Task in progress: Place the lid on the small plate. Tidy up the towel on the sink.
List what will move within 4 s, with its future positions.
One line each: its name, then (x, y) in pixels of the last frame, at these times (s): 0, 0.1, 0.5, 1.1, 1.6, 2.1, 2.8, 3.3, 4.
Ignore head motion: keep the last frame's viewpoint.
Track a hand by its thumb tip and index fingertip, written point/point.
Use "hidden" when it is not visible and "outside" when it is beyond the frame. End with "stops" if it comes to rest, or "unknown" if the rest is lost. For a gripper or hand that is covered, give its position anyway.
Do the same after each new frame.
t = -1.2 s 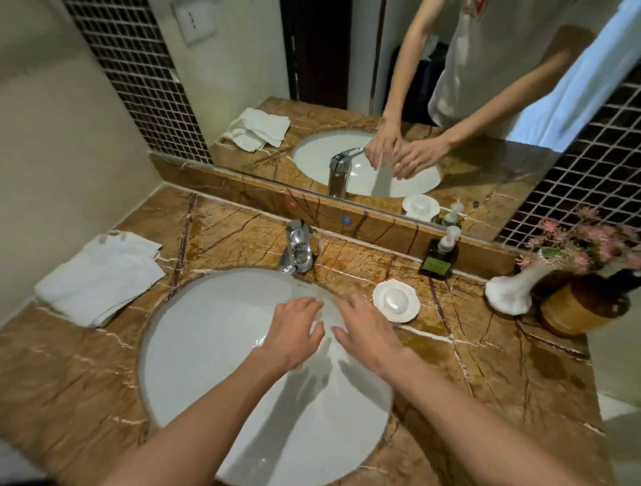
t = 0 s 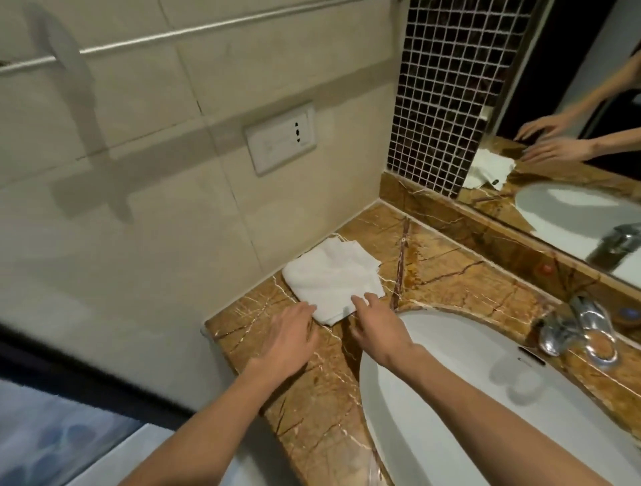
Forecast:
left hand: (316, 325)/(315, 302) (319, 308)/(317, 286) (329, 268)/(329, 251) (333, 253)/(322, 229) (321, 252)/(320, 236) (326, 268)/(325, 247) (330, 283)/(326, 263) (331, 291)/(322, 269) (331, 290)/(323, 268)
right hand: (353, 323)/(353, 297) (355, 302)/(356, 280) (350, 267)/(356, 256) (338, 249)/(333, 225) (333, 249)/(340, 227) (344, 250)/(341, 230) (351, 256)/(358, 255) (346, 248)/(346, 244) (334, 267)/(334, 249)

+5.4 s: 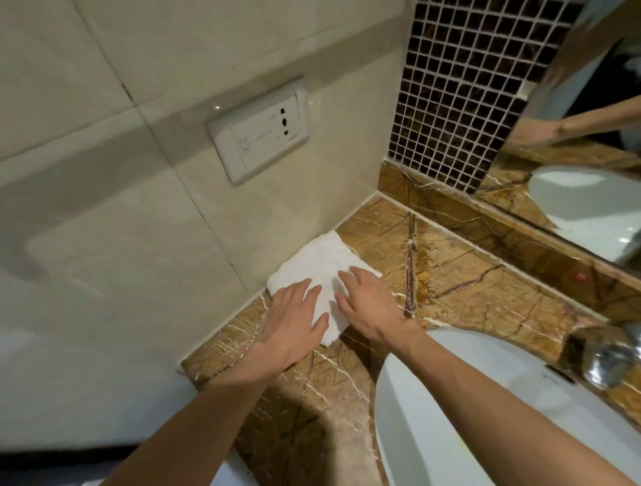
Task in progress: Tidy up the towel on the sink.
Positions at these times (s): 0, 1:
left hand: (325, 310)/(318, 282) (276, 455)/(283, 399)
right hand: (337, 290)/(340, 274) outside/(346, 456)

